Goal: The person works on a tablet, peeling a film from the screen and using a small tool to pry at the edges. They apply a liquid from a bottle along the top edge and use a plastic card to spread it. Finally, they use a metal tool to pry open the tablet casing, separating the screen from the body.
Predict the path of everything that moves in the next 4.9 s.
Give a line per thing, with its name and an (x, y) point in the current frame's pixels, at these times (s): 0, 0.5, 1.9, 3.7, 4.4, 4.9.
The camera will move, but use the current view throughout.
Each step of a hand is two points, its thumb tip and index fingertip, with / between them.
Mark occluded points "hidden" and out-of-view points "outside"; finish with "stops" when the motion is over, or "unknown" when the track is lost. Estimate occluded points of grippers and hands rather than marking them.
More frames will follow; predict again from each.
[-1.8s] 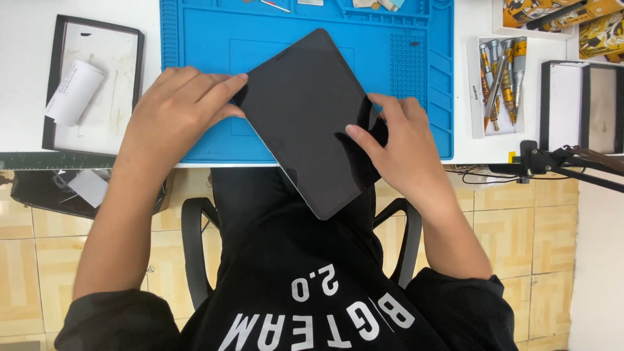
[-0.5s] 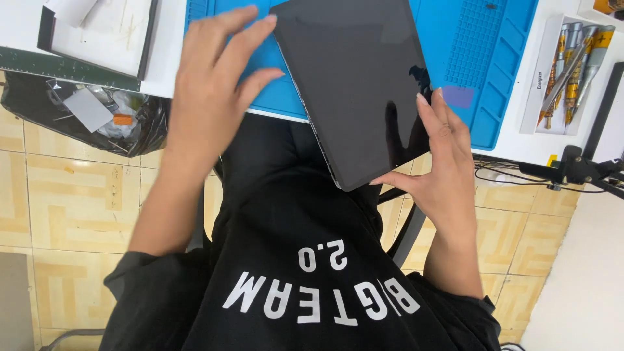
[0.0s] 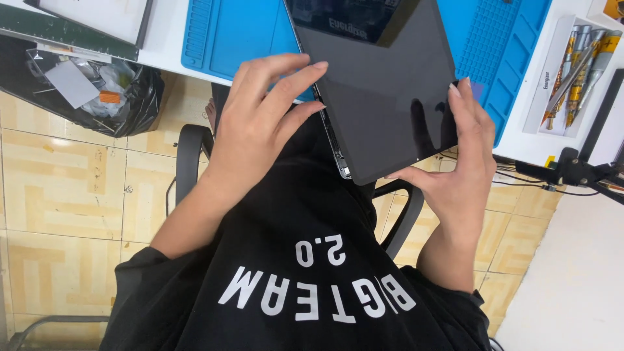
black tablet: (375, 78) (407, 85) (399, 101) (351, 49) (344, 40) (344, 31)
left hand: (318, 97)/(320, 67) (363, 119)/(373, 94) (265, 27)/(322, 11) (301, 86)/(321, 76) (294, 85)/(305, 45) (292, 73)/(306, 49)
right hand: (384, 169)/(454, 91) (394, 167)/(481, 86) (377, 157)/(433, 98) (363, 217)/(340, 189) unknown

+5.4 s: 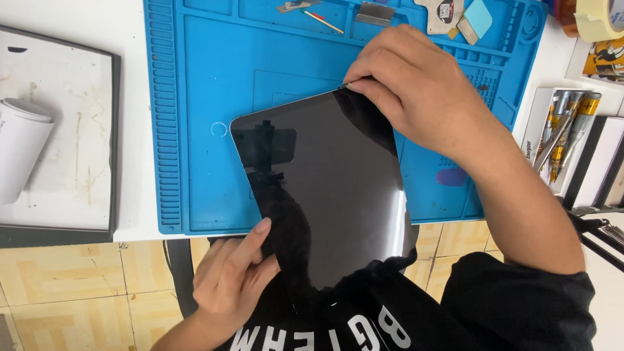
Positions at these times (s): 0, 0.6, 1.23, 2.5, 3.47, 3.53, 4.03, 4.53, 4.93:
black tablet: (327, 190) (325, 195) (323, 233) (321, 244) (323, 243) (323, 243) (323, 243) (321, 243) (318, 239)
metal razor blade: (349, 84) (349, 89) (349, 102) (353, 115) stops
small squeeze bottle with needle tip: hidden hidden hidden (471, 99) (417, 140) (416, 140) (427, 137) hidden hidden
left hand: (276, 248)/(260, 228) (292, 259)/(276, 200) (271, 288)/(227, 207) (271, 292)/(225, 212) (274, 292)/(228, 212) (274, 292)/(228, 212) (272, 290)/(227, 210) (270, 290)/(228, 211) (266, 286)/(224, 210)
right hand: (352, 82)/(350, 81) (350, 90)/(350, 90) (345, 110)/(348, 98) (421, 137)/(455, 105) (395, 159)/(408, 118) (393, 159)/(409, 118) (401, 154)/(415, 108) outside/(447, 16) outside/(417, 7)

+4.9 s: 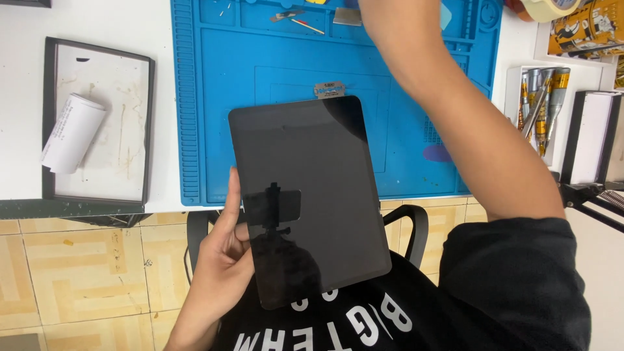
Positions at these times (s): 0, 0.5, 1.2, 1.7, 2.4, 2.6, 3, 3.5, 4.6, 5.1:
metal razor blade: (330, 90) (325, 91) (319, 97) (316, 98) (311, 98) (312, 96) (314, 93) (298, 101) stops
left hand: (268, 240)/(230, 174) (270, 232)/(229, 172) (270, 234)/(228, 171) (269, 231)/(228, 170) (284, 248)/(227, 174) (286, 244)/(228, 173) (283, 243)/(229, 172) (285, 235)/(231, 174) (288, 240)/(232, 175) (288, 245)/(226, 174)
right hand: outside/(377, 5) (325, 92)/(328, 79) (326, 96)/(331, 94) (324, 99)/(329, 98) (315, 95)/(323, 101) (316, 97)/(320, 100) (314, 96)/(320, 97) (300, 103)/(306, 101) (298, 108)/(303, 97) unknown

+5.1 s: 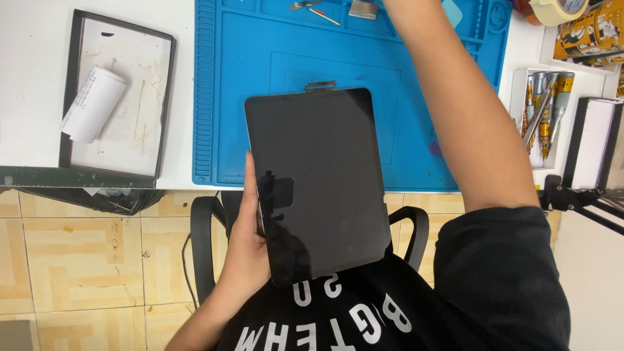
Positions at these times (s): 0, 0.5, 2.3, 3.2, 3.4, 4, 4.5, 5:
black tablet: (318, 183) (320, 182) (319, 200) (326, 193) stops
metal razor blade: (321, 86) (321, 86) (321, 86) (315, 96) (303, 96) (336, 96) (342, 98) (356, 100)
left hand: (302, 227)/(246, 155) (292, 230)/(248, 156) (302, 248)/(242, 156) (304, 232)/(248, 159) (300, 232)/(247, 158) (303, 235)/(246, 157) (305, 234)/(249, 158) (310, 233)/(251, 160)

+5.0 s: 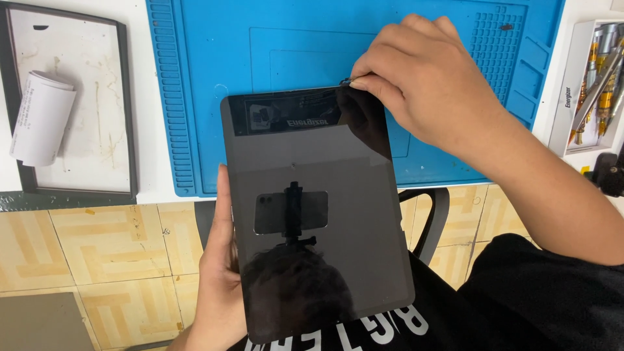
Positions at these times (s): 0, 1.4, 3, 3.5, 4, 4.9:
black tablet: (317, 209) (315, 207) (318, 209) (319, 224) (321, 248) (369, 284)
metal razor blade: (348, 82) (313, 88) hidden hidden hidden hidden
left hand: (293, 259)/(219, 171) (288, 256)/(221, 180) (293, 259)/(223, 181) (294, 275)/(218, 189) (297, 294)/(211, 211) (356, 334)/(252, 262)
right hand: (357, 78)/(359, 85) (318, 83)/(322, 87) unknown

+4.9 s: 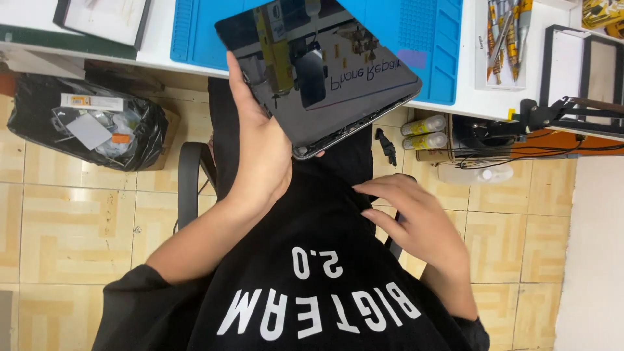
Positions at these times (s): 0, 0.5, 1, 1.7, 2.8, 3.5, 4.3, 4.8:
black tablet: (317, 68) (299, 71) (293, 68) (301, 70) (299, 45) (303, 46) (303, 43) (308, 37)
left hand: (302, 92)/(226, 57) (288, 104)/(221, 62) (272, 95)/(219, 64) (277, 97)/(223, 63) (278, 90)/(226, 50) (280, 93)/(228, 50) (290, 91)/(240, 59) (305, 88)/(252, 60)
right hand: (364, 212)/(356, 190) (323, 139)/(267, 104) (305, 117)/(262, 95) (313, 121)/(273, 98) (304, 109)/(278, 86) (306, 109)/(285, 86) (308, 106)/(285, 85) (315, 99)/(298, 82)

